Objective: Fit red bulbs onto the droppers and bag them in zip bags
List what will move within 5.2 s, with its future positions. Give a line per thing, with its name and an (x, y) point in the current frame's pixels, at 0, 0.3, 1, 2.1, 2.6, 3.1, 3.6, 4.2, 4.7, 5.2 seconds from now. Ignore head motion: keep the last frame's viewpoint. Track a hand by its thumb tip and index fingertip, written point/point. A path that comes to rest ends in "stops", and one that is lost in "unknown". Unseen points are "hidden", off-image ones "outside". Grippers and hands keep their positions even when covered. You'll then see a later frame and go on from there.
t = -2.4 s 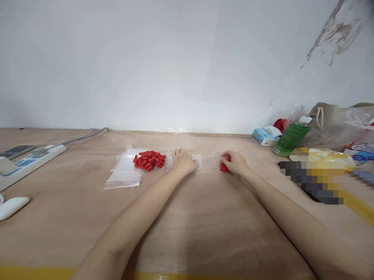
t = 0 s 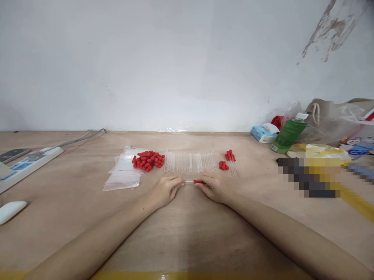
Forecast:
red rubber bulb: (198, 181) (199, 181) (199, 184) (214, 157) (226, 151) hidden hidden hidden hidden hidden
clear glass dropper tube: (187, 182) (188, 182) (188, 185) (202, 167) hidden hidden hidden hidden hidden hidden
red rubber bulb: hidden hidden hidden hidden hidden hidden (223, 162) (222, 162) (224, 162) (202, 175)
clear glass dropper tube: hidden hidden hidden hidden hidden hidden hidden (190, 158) (184, 174) (186, 177)
left hand: (182, 184)/(185, 187) (184, 185)/(186, 186) (185, 186)/(189, 186) (185, 183)/(188, 170) (188, 185)/(192, 178) (187, 179)/(188, 177) (193, 159)/(186, 160) (187, 161)/(184, 166) (180, 178)/(184, 178) (182, 181)/(186, 178)
right hand: (197, 184)/(194, 185) (197, 184)/(194, 184) (195, 187)/(195, 187) (213, 156)/(210, 154) (221, 152)/(224, 152) (224, 162)/(224, 164) (223, 165)/(225, 161) (222, 165)/(221, 163) (225, 161)/(227, 162) (202, 178)/(199, 177)

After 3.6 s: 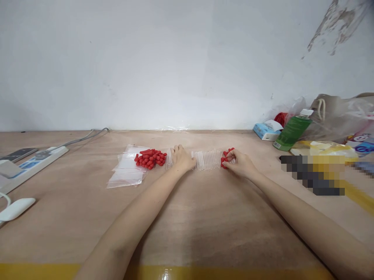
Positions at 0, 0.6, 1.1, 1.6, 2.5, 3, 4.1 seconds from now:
red rubber bulb: (225, 159) (224, 159) (226, 159) (204, 172) (202, 181) (202, 185) (228, 147)
clear glass dropper tube: hidden (191, 156) (186, 172) (188, 175) (191, 180) (192, 184) (222, 154)
left hand: (194, 157)/(188, 158) (188, 159)/(186, 164) (182, 176)/(186, 176) (184, 178)/(188, 176) (184, 181)/(192, 180) (188, 184)/(194, 184) (190, 183)/(194, 176)
right hand: (225, 162)/(227, 158) (224, 162)/(223, 161) (226, 158)/(229, 159) (204, 175)/(201, 174) (202, 183)/(198, 183) (199, 188)/(198, 189) (224, 151)/(227, 144)

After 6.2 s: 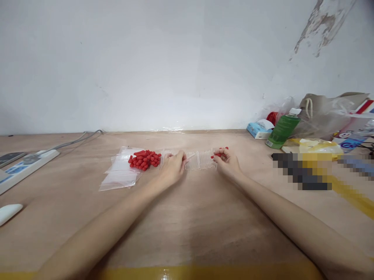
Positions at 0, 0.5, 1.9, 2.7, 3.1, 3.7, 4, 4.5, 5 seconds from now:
red rubber bulb: (215, 156) (196, 174) (193, 182) (201, 176) (195, 183) (196, 183) (195, 183) (227, 141) (228, 146)
clear glass dropper tube: (189, 158) (184, 177) (184, 183) (188, 177) (185, 184) (185, 184) (186, 185) (224, 153) (230, 159)
left hand: (186, 160)/(186, 160) (180, 179)/(182, 177) (183, 184)/(187, 183) (183, 183)/(184, 179) (184, 184)/(187, 184) (184, 184)/(186, 185) (185, 185)/(187, 186) (182, 180)/(184, 170) (182, 181)/(185, 173)
right hand: (213, 156)/(215, 154) (197, 177)/(191, 175) (190, 186)/(186, 184) (196, 181)/(197, 178) (191, 188)/(194, 185) (192, 188)/(193, 185) (189, 189)/(190, 187) (225, 136)/(226, 134) (222, 146)/(225, 148)

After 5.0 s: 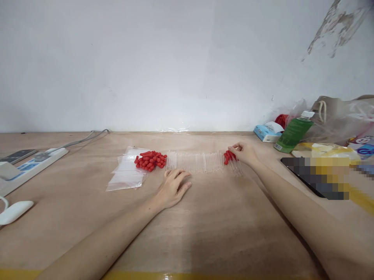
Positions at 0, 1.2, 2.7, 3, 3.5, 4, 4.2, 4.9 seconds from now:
red rubber bulb: (226, 162) (228, 157) (206, 181) (206, 183) (204, 183) (205, 177) (216, 164) (232, 149)
clear glass dropper tube: hidden hidden (194, 181) (193, 182) (194, 182) (195, 179) (200, 169) (235, 162)
left hand: (189, 183)/(192, 175) (205, 158)/(201, 156) (182, 181)/(192, 181) (183, 182)/(192, 181) (186, 183)/(194, 183) (191, 183)/(196, 178) (189, 180)/(192, 167) (189, 183)/(192, 178)
right hand: (229, 148)/(232, 150) (229, 153)/(229, 150) (204, 184)/(200, 184) (203, 185)/(200, 185) (201, 186)/(201, 186) (203, 179)/(198, 178) (210, 165)/(209, 160) (227, 148)/(229, 149)

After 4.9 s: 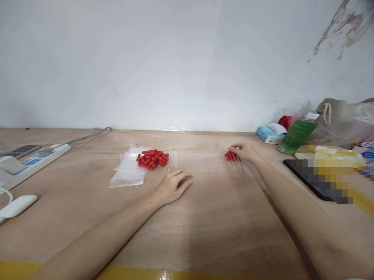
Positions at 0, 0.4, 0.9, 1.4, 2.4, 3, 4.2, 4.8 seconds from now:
red rubber bulb: hidden hidden hidden hidden (160, 151) (186, 178) (186, 186) (189, 186)
clear glass dropper tube: hidden hidden hidden (214, 162) (206, 171) (199, 177) (199, 185) (199, 187)
right hand: (229, 148)/(231, 150) (227, 154)/(231, 158) (221, 166)/(228, 167) (217, 163)/(219, 166) (212, 176)/(213, 177) (207, 181)/(204, 179) (205, 184)/(204, 188) (201, 184)/(200, 194)

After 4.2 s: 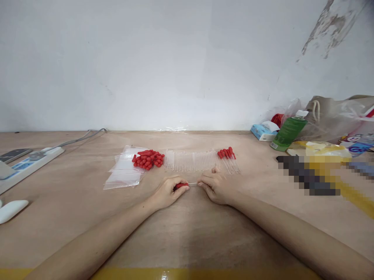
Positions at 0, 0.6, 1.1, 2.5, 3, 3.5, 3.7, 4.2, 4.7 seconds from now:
red rubber bulb: (182, 185) (185, 186) (218, 147) hidden hidden hidden hidden hidden hidden
clear glass dropper tube: (195, 184) (195, 186) (225, 157) hidden hidden hidden hidden hidden hidden
red rubber bulb: hidden hidden hidden hidden (143, 150) (143, 145) (156, 152) (181, 182) (183, 184)
clear glass dropper tube: hidden hidden hidden (216, 158) (208, 165) (208, 167) (207, 168) (196, 179) (195, 184)
left hand: (188, 187)/(189, 188) (188, 188)/(190, 188) (182, 182)/(186, 173) (175, 172)/(172, 175) (145, 150)/(147, 149) (146, 147)/(145, 146) (158, 154)/(161, 144) (188, 185)/(183, 180) (188, 187)/(190, 186)
right hand: (201, 183)/(200, 186) (197, 183)/(196, 193) (223, 155)/(227, 163) (218, 156)/(220, 162) (214, 170)/(212, 171) (213, 172)/(212, 172) (214, 172)/(211, 172) (205, 182)/(199, 180) (203, 186)/(198, 186)

